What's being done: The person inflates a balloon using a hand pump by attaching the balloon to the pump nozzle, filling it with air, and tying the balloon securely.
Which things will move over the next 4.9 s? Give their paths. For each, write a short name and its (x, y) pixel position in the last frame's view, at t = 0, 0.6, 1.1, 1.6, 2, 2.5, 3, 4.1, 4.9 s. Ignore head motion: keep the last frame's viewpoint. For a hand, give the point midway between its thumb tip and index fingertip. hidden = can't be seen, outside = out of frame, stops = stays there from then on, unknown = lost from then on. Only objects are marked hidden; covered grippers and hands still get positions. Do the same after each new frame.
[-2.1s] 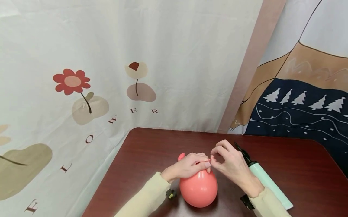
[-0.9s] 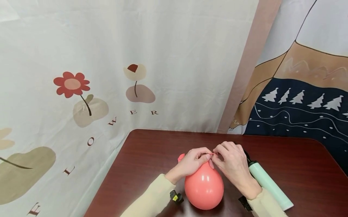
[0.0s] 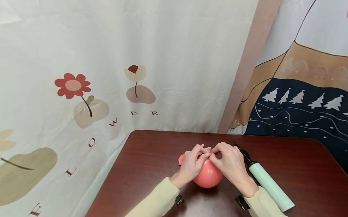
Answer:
coral red balloon: (208, 172) (208, 168) (212, 170) (212, 165) (210, 145) (207, 138) (203, 138) (193, 140) (193, 140)
left hand: (205, 154) (201, 154) (200, 154) (194, 148) (176, 149) (169, 152) (169, 154) (169, 157) (176, 159)
right hand: (208, 155) (210, 156) (206, 157) (207, 161) (205, 147) (203, 139) (203, 139) (226, 154) (231, 163)

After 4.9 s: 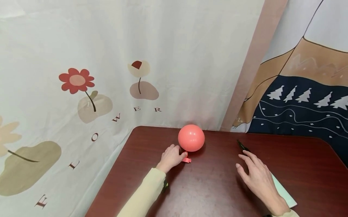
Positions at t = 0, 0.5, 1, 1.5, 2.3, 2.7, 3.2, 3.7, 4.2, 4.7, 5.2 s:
coral red balloon: (186, 160) (186, 161) (189, 158) (196, 154) (196, 154) (197, 155) (207, 160) (201, 157) (198, 155) (188, 153) (182, 150)
left hand: (178, 155) (178, 159) (184, 156) (187, 153) (186, 149) (190, 153) (200, 163) (198, 156) (197, 157) (188, 154) (181, 152)
right hand: (234, 160) (233, 162) (228, 163) (210, 162) (199, 166) (202, 164) (206, 161) (205, 165) (206, 166) (237, 162) (257, 163)

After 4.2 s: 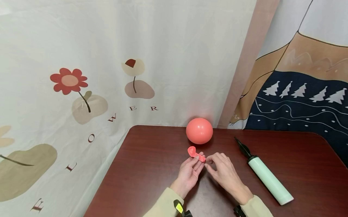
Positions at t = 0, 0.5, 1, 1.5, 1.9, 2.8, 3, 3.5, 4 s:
coral red balloon: (195, 154) (185, 152) (179, 150) (179, 150) (180, 150) (182, 148) stops
mint green hand pump: (264, 174) (264, 174) (264, 174) (261, 172) (262, 172) (236, 173) (234, 176) (231, 176) (227, 175)
left hand: (194, 155) (185, 153) (178, 151) (178, 150) (178, 150) (181, 147) (182, 147) (185, 149) (184, 147)
right hand: (203, 164) (235, 160) (254, 160) (257, 170) (258, 173) (233, 179) (230, 182) (226, 182) (223, 180)

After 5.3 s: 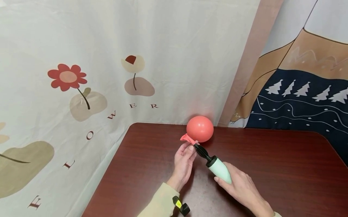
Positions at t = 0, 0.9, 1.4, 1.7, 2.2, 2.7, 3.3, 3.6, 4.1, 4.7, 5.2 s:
coral red balloon: (188, 139) (188, 137) (189, 139) (189, 139) (197, 133) (191, 136) (187, 138) (188, 137) (184, 138) (184, 137) (180, 139)
mint green hand pump: (220, 171) (219, 170) (219, 170) (221, 170) (224, 166) (223, 166) (219, 169) (219, 169) (216, 170) (214, 170) (212, 173)
left hand: (188, 144) (187, 144) (187, 145) (186, 146) (190, 150) (191, 143) (191, 141) (190, 139) (186, 141) (184, 138) (185, 143)
right hand: (213, 172) (212, 171) (213, 171) (214, 171) (217, 168) (217, 167) (212, 170) (211, 169) (207, 171) (205, 172) (204, 175)

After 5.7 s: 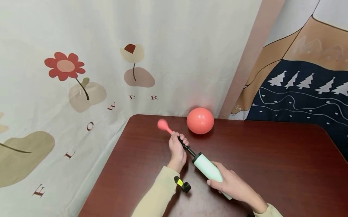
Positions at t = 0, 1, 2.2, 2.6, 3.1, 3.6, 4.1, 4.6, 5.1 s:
coral red balloon: (163, 125) (175, 132) (167, 124) (166, 119) (163, 121) (168, 124) (161, 120) (167, 122) (163, 123)
mint green hand pump: (208, 169) (204, 167) (205, 167) (202, 163) (208, 172) (203, 165) (207, 171) (204, 168) (202, 166)
left hand: (174, 134) (178, 135) (175, 134) (173, 129) (169, 130) (177, 135) (168, 129) (176, 135) (170, 132)
right hand: (203, 172) (198, 171) (201, 171) (197, 166) (205, 180) (198, 168) (204, 178) (200, 173) (198, 172)

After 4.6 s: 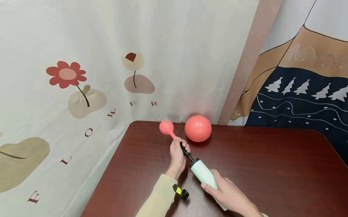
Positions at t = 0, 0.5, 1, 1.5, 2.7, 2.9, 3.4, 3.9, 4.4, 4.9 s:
coral red balloon: (166, 127) (162, 128) (157, 126) (167, 127) (164, 129) (154, 126) (157, 129) (162, 135) (152, 129) (164, 127)
mint green hand pump: (203, 174) (201, 172) (208, 179) (200, 171) (201, 173) (206, 178) (205, 181) (202, 176) (210, 183) (203, 174)
left hand: (176, 141) (170, 138) (169, 138) (175, 142) (172, 141) (163, 137) (166, 141) (174, 147) (162, 140) (174, 142)
right hand: (200, 179) (198, 178) (205, 186) (196, 176) (198, 178) (204, 185) (203, 187) (198, 181) (208, 192) (199, 179)

